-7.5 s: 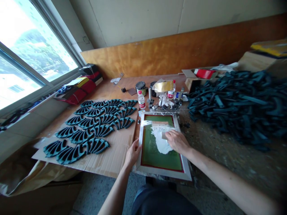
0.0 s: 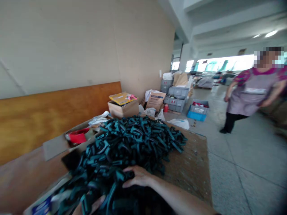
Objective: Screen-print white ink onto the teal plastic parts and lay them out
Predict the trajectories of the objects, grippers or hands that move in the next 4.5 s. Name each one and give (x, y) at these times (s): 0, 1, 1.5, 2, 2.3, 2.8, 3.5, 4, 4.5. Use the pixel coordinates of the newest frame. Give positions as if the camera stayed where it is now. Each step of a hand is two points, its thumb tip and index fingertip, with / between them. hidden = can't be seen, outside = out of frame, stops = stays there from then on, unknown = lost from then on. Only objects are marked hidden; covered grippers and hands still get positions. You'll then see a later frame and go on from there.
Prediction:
teal plastic handle part: hidden outside (156, 214) (159, 214) outside hidden hidden hidden hidden
bunch of teal plastic parts: (105, 191) outside outside stops
right hand: (124, 190)/(122, 173) outside outside outside/(152, 213) unknown

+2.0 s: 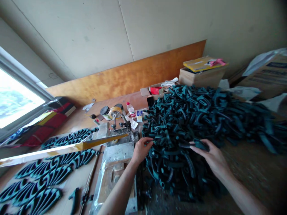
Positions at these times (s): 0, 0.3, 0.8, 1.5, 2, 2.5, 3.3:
screen-printing frame with green mesh: (81, 146) (81, 146) (81, 146) (101, 152) (117, 176) (117, 175) (109, 179)
small squeegee: (103, 130) (103, 130) (103, 130) (103, 130) (111, 157) (108, 183) (109, 149)
teal plastic handle part: (200, 145) (157, 155) (114, 174) (113, 174) hidden hidden hidden
left hand: (152, 142)/(153, 140) (127, 166)/(131, 163) (88, 181)/(94, 178) (44, 163)/(66, 160) (91, 184)/(93, 174) (90, 185)/(94, 175) (74, 184)/(84, 173)
right hand: (191, 146)/(195, 143) (157, 161)/(156, 151) (115, 174)/(112, 176) (116, 184)/(116, 182) (114, 160)/(113, 157) (115, 181)/(113, 184) (108, 150)/(106, 139)

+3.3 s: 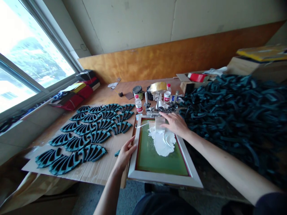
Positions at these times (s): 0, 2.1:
screen-printing frame with green mesh: (161, 148) (164, 142)
left hand: (136, 143)/(135, 138) (129, 134)/(135, 134)
right hand: (163, 123)/(161, 113) (179, 140)/(174, 137)

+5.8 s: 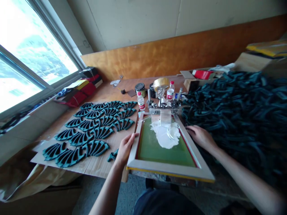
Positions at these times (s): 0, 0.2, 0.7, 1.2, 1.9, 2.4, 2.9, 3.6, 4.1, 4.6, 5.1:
screen-printing frame with green mesh: (165, 142) (162, 145) (161, 144) (162, 146) (172, 101) (172, 101) (172, 101) (166, 126) (161, 145) (160, 146) (164, 146)
small squeegee: (165, 116) (165, 116) (170, 141) (164, 125) hidden hidden hidden (167, 107) (165, 127) (163, 146) (166, 118)
teal plastic handle part: hidden hidden hidden hidden (166, 138) (108, 164) (110, 162) (109, 164) stops
teal plastic handle part: hidden hidden hidden hidden hidden (191, 126) (181, 134) (166, 145) hidden hidden hidden
left hand: (135, 134)/(138, 132) (140, 145)/(135, 137) (140, 145)/(137, 139) (140, 143)/(137, 137) (150, 134)/(154, 137) (113, 160)/(120, 164) (118, 153)/(118, 161) (123, 122)/(134, 122) (140, 148)/(137, 141) (140, 147)/(138, 142) (135, 138)/(137, 135)
right hand: (184, 127)/(181, 124) (170, 126)/(168, 118) (172, 146)/(171, 150) (163, 128)/(159, 119) (169, 142)/(171, 143) (193, 128)/(187, 125) (177, 136)/(172, 131) (179, 136)/(176, 134) unknown

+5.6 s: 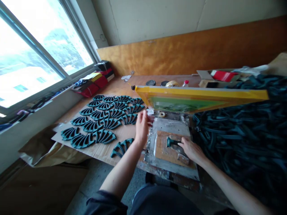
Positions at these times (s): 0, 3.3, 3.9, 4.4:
screen-printing frame with green mesh: (188, 100) (174, 142) (167, 144) (170, 145)
small squeegee: (177, 117) (177, 117) (177, 146) (174, 125)
left hand: (147, 114)/(152, 116) (143, 127)/(146, 128) (146, 140)/(145, 135) (147, 139)/(143, 133)
right hand: (179, 143)/(181, 146) (196, 136)/(192, 134) (179, 148)/(176, 152) (172, 130)/(168, 121)

